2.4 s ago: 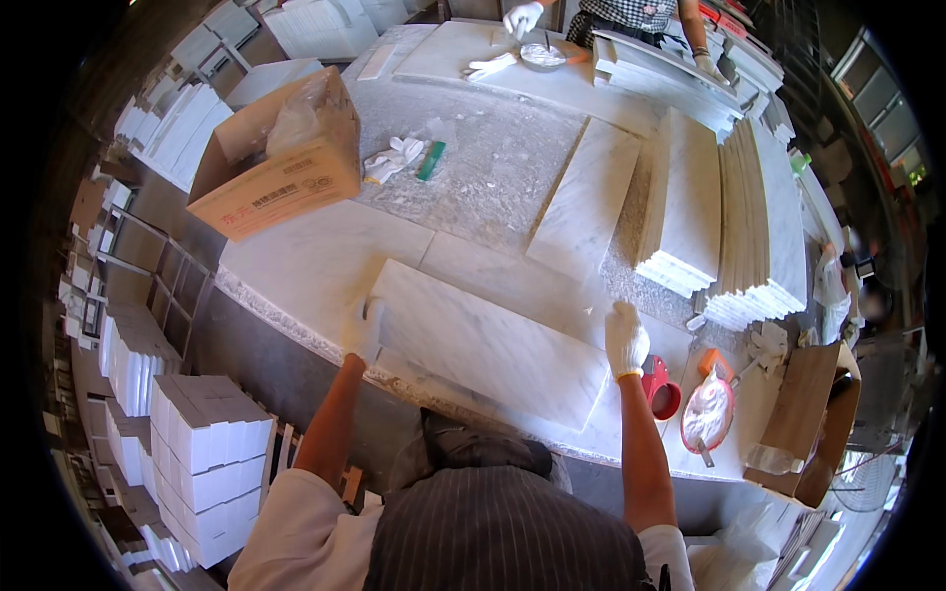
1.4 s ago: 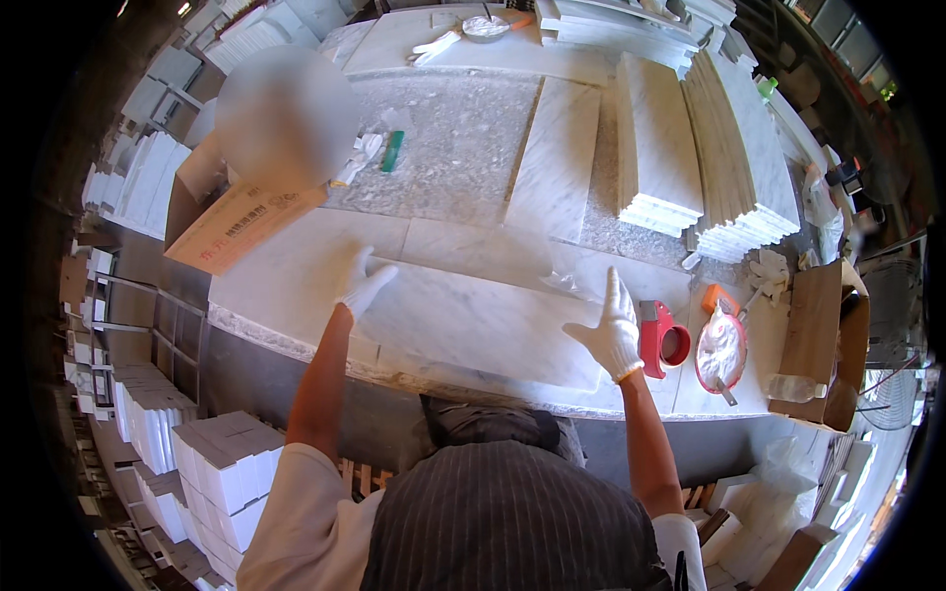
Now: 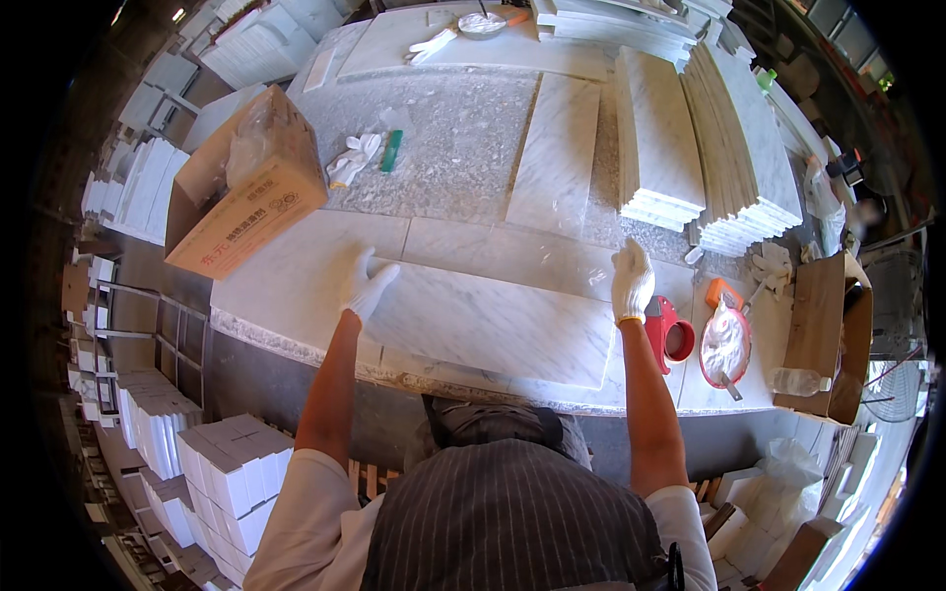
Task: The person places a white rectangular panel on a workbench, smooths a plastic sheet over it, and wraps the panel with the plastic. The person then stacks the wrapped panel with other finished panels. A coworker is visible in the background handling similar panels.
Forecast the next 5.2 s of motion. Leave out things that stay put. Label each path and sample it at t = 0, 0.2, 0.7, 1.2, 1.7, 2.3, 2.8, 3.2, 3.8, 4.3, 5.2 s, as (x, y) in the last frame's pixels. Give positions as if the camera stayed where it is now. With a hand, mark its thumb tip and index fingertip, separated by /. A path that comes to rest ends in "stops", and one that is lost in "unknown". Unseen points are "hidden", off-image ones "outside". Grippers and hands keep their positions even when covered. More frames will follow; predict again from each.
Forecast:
clear plastic sheet: (517, 269) (518, 270) (504, 313) (497, 320) (491, 327) (507, 332) (495, 331) (493, 330) (494, 327) (489, 331) (486, 332)
left hand: (394, 268)/(370, 250) (394, 269)/(370, 250) (393, 268)/(371, 241) (377, 275)/(378, 272) (351, 318)/(358, 294) (484, 336)/(504, 310) (569, 396)/(596, 375) (578, 391)/(596, 369) (579, 372)/(593, 357) (582, 361)/(589, 344) (384, 313)/(359, 297)
right hand: (625, 251)/(626, 243) (627, 250)/(621, 245) (615, 369)/(614, 361) (614, 371)/(614, 364) (611, 373)/(609, 366) (612, 376)/(608, 368) (610, 381)/(607, 374) (604, 385)/(601, 378) (546, 324)/(556, 295) (591, 358)/(606, 330) (592, 359)/(607, 332)

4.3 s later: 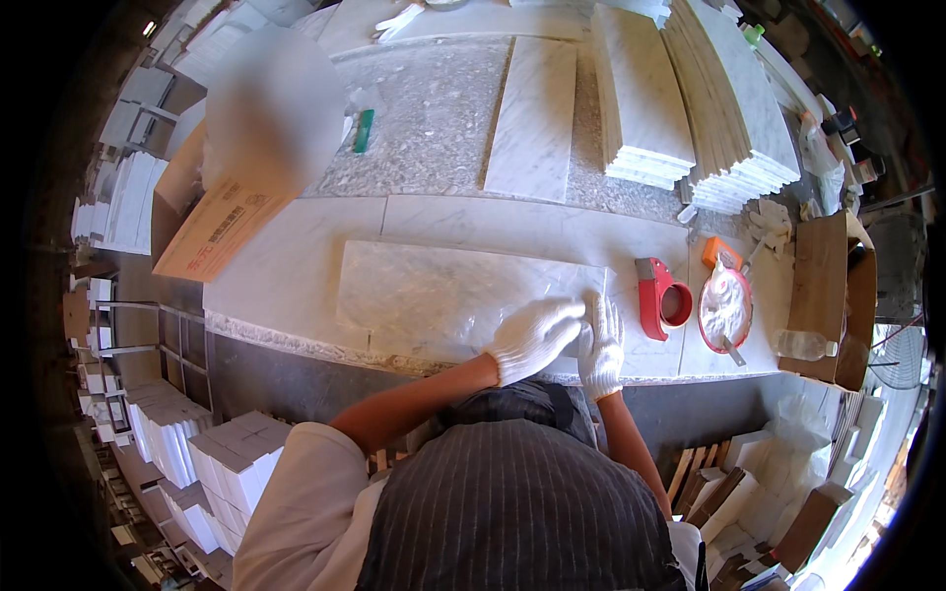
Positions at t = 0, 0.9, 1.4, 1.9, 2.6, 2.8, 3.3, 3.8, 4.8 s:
clear plastic sheet: (473, 306) (473, 306) (473, 307) (478, 308) (488, 311) (496, 308) (512, 310) (494, 311) (492, 313)
white marble panel: (645, 84) (645, 84) (645, 84) (645, 84) (645, 84) (645, 84) (641, 77) (628, 89) (598, 121)
left hand: (572, 332)/(578, 313) (367, 296)/(341, 282) (352, 307)/(349, 315) (363, 326)/(370, 313) (483, 286)/(485, 284) (593, 239)/(608, 226) (674, 173)/(678, 166) (628, 92)/(601, 72) (595, 112)/(585, 117)
right hand: (583, 326)/(598, 297) (585, 327)/(599, 299) (585, 331)/(622, 305) (588, 332)/(608, 316) (587, 335)/(588, 336) (582, 337)/(583, 337) (575, 345)/(579, 352) (572, 354)/(576, 358) (573, 355)/(576, 359)

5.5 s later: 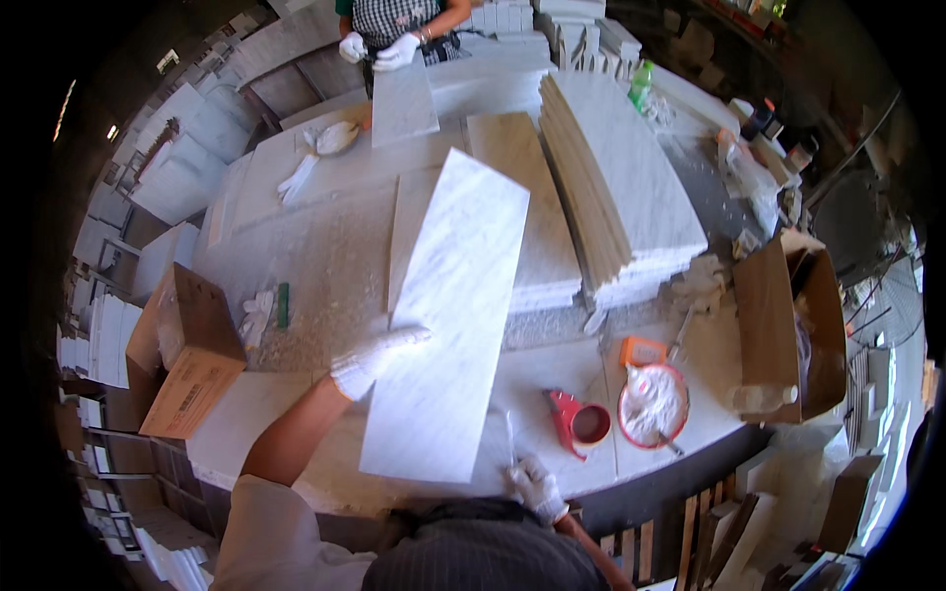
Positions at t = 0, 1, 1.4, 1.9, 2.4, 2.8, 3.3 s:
white marble panel: (448, 318) (410, 445) (408, 454) (408, 451) (405, 444) (398, 445) (385, 438)
left hand: (421, 336)/(428, 332) (378, 477)/(388, 468) (385, 491)/(392, 478) (325, 441)/(298, 419) (316, 442)/(310, 432) (322, 442)/(319, 437) (315, 453)/(305, 444)
right hand: (511, 471)/(515, 475) (524, 461)/(521, 448) (531, 458)/(525, 447) (548, 457)/(538, 455) (522, 440)/(529, 430) (516, 441)/(528, 429) (437, 433)/(437, 397)

